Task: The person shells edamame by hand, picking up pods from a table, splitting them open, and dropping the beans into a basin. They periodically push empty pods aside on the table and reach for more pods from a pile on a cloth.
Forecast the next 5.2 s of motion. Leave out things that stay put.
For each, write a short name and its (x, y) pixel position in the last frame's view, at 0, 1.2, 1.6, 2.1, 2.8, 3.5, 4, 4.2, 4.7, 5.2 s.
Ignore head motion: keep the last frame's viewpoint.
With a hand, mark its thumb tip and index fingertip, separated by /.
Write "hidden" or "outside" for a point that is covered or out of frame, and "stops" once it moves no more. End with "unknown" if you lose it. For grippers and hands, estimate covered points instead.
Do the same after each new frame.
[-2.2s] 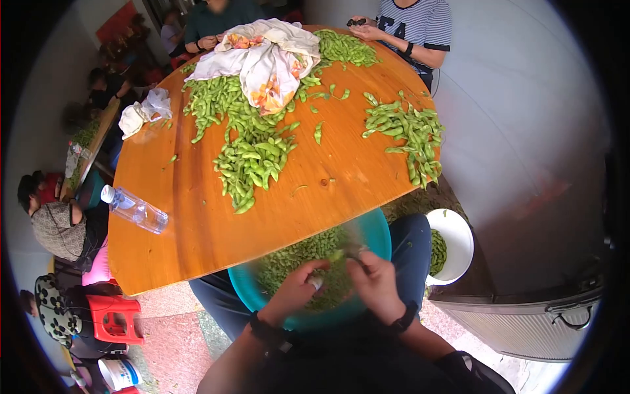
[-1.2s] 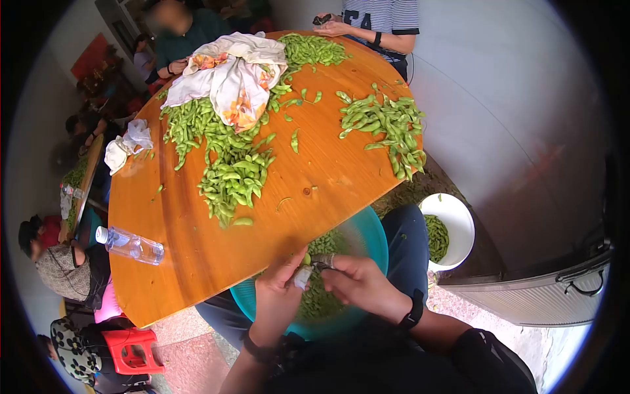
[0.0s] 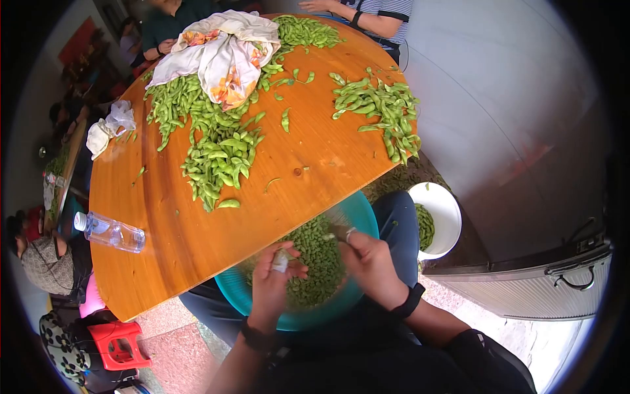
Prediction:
small dark metal shelling tool: (343, 235) (352, 235) (424, 209) (320, 246) (328, 255) (323, 261) (401, 219) (436, 213) (353, 234) (323, 250)
green edamame pod: (228, 204) (228, 204) (233, 203) (305, 242) (314, 258) (308, 263) (386, 214) hidden hidden hidden
green edamame pod: hidden hidden hidden hidden hidden hidden hidden hidden (258, 216) (310, 247)
left hand: (284, 254)/(289, 243) (312, 278)/(315, 243) (230, 216)/(230, 204) (288, 259)/(307, 229) (305, 271)/(316, 248) (302, 263)/(312, 255) (300, 281)/(306, 266) (229, 223)/(225, 216) (252, 230)/(258, 211) (293, 261)/(307, 233)
right hand: (343, 246)/(343, 250) (342, 244)/(345, 241) (425, 221)/(420, 208) (322, 257)/(327, 271) (328, 266)/(327, 271) (323, 270)/(316, 273) (395, 231)/(392, 235) (433, 222)/(431, 227) (359, 252)/(346, 238) (324, 265)/(328, 275)

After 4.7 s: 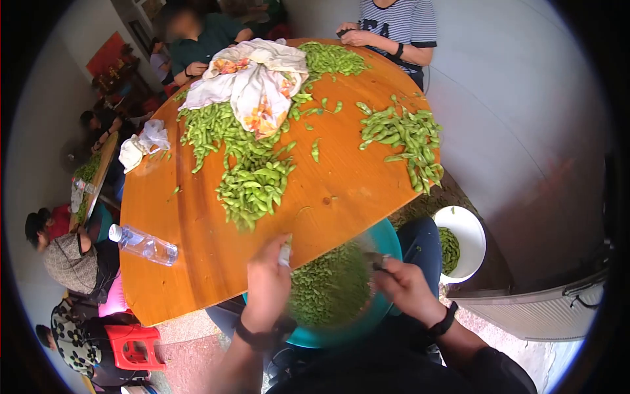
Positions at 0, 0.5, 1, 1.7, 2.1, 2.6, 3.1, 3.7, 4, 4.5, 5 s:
small dark metal shelling tool: (375, 260) (347, 275) (348, 280) (349, 277) (344, 280) (442, 241) (415, 251) (356, 272) (357, 278) stops
green edamame pod: (288, 241) (335, 271) (336, 281) (337, 279) (333, 281) (435, 233) hidden hidden hidden hidden hidden
green edamame pod: hidden hidden hidden hidden hidden hidden (264, 224) (344, 273) (347, 278) (340, 280) (338, 285)
left hand: (281, 254)/(288, 237) (318, 283)/(332, 259) (328, 289)/(335, 270) (331, 283)/(338, 271) (330, 285)/(340, 274) (302, 282)/(300, 272) (266, 236)/(259, 239) (337, 289)/(346, 256) (342, 292)/(347, 259) (339, 291)/(342, 270) (331, 291)/(341, 275)
right hand: (380, 278)/(369, 264) (347, 288)/(350, 297) (343, 294)/(344, 301) (347, 289)/(341, 288) (346, 291)/(341, 287) (439, 254)/(439, 257) (415, 262)/(412, 257) (357, 287)/(365, 297) (359, 291)/(368, 297) (351, 291)/(351, 290) (351, 285)/(350, 290)

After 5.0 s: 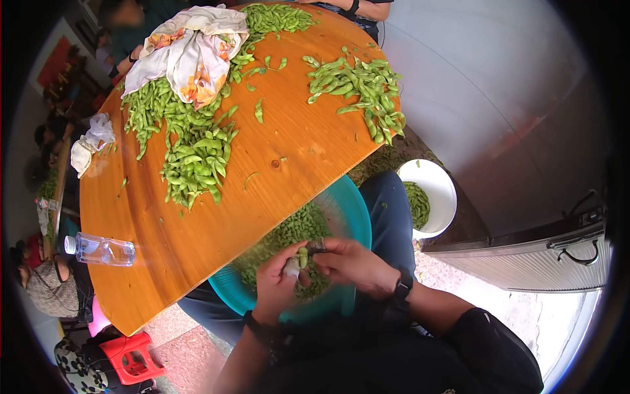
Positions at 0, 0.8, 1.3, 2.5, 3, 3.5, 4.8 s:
small dark metal shelling tool: (316, 247) (306, 255) (299, 252) (325, 230) (430, 199) (262, 235) (292, 253)
green edamame pod: (302, 257) (296, 257) hidden (318, 230) hidden hidden hidden
green edamame pod: hidden hidden hidden hidden hidden (249, 240) (279, 261)
left hand: (296, 264)/(303, 245) (292, 265)/(296, 246) (285, 259)/(286, 243) (314, 250)/(308, 215) (190, 206)/(187, 202) (244, 259)/(243, 227) (270, 259)/(277, 249)
right hand: (317, 255)/(316, 261) (308, 268)/(310, 266) (301, 263)/(304, 260) (317, 239)/(316, 238) (429, 205)/(432, 206) (268, 246)/(271, 257) (293, 263)/(288, 265)

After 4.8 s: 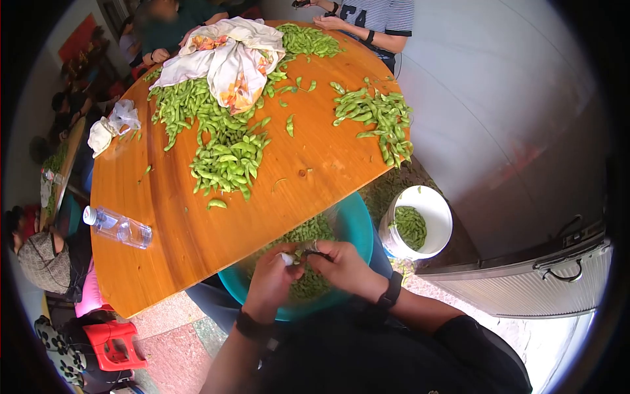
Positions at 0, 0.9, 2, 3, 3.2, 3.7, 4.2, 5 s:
small dark metal shelling tool: (311, 249) (330, 245) (415, 244) (427, 241) (412, 233) (321, 232) (301, 240) (301, 253)
green edamame pod: (297, 256) (313, 245) hidden hidden hidden hidden hidden hidden
green edamame pod: (217, 204) (217, 204) (217, 204) (217, 204) (217, 204) (262, 216) (287, 245) (293, 255)
left hand: (288, 255)/(295, 246) (308, 253)/(319, 237) (299, 276)/(296, 271) (224, 322)/(215, 330) (209, 278)/(205, 266) (253, 227)/(259, 213) (277, 262)/(285, 233) (291, 264)/(291, 241)
right hand: (310, 258)/(306, 259) (315, 256)/(319, 260) (412, 249)/(415, 247) (423, 248)/(423, 242) (412, 244)/(413, 243) (326, 249)/(317, 239) (302, 255)/(304, 261) (303, 267)/(304, 268)

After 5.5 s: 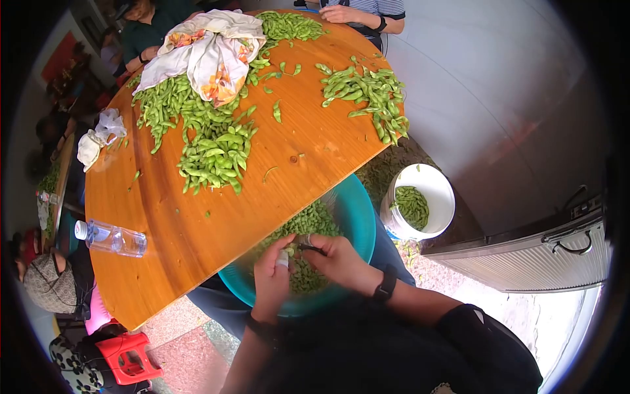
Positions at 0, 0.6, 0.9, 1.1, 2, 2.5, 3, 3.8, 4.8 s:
small dark metal shelling tool: (305, 243) (301, 238) (393, 190) (392, 199) (306, 221) (306, 232) (310, 237) stops
green edamame pod: (291, 250) (292, 243) (381, 188) hidden hidden hidden hidden hidden hidden
green edamame pod: hidden hidden hidden hidden (294, 227) (295, 237) (296, 242) (299, 247) hidden
left hand: (285, 256)/(291, 238) (287, 253)/(293, 237) (270, 247)/(272, 229) (237, 194)/(240, 181) (292, 243)/(292, 211) (290, 251)/(292, 223) (294, 252)/(297, 228) (292, 263)/(298, 231) (294, 248)/(299, 236)
right hand: (304, 254)/(298, 254) (307, 250)/(303, 245) (391, 203)/(396, 207) (391, 209)/(397, 211) (308, 236)/(312, 246) (307, 243)/(309, 252) (310, 249)/(315, 259) (310, 253)/(317, 261) (310, 252)/(308, 258)

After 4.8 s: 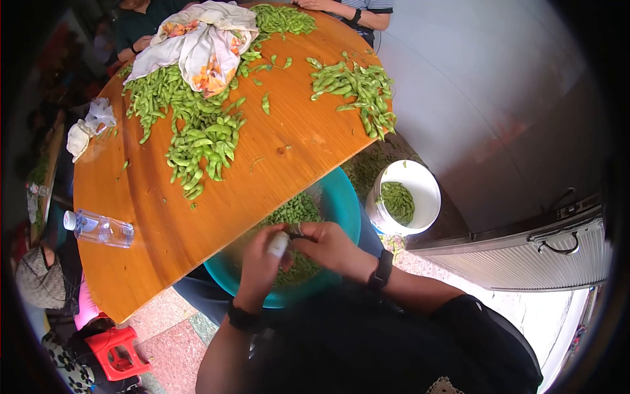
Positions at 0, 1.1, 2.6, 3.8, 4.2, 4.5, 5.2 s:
small dark metal shelling tool: (294, 231) (364, 186) (260, 200) (312, 208) (303, 219) (305, 216) (303, 222)
green edamame pod: hidden hidden (247, 205) (295, 215) (295, 219) (293, 223) (290, 229)
left hand: (279, 238)/(285, 227) (284, 252)/(294, 235) (246, 218)/(241, 185) (275, 227)/(287, 211) (290, 231)/(293, 208) (286, 236)/(291, 213) (286, 241)/(295, 221)
right hand: (295, 243)/(293, 249) (362, 199)/(357, 201) (261, 214)/(264, 222) (310, 219)/(308, 225) (301, 232)/(303, 238) (305, 226)/(303, 233) (302, 231)/(297, 237)

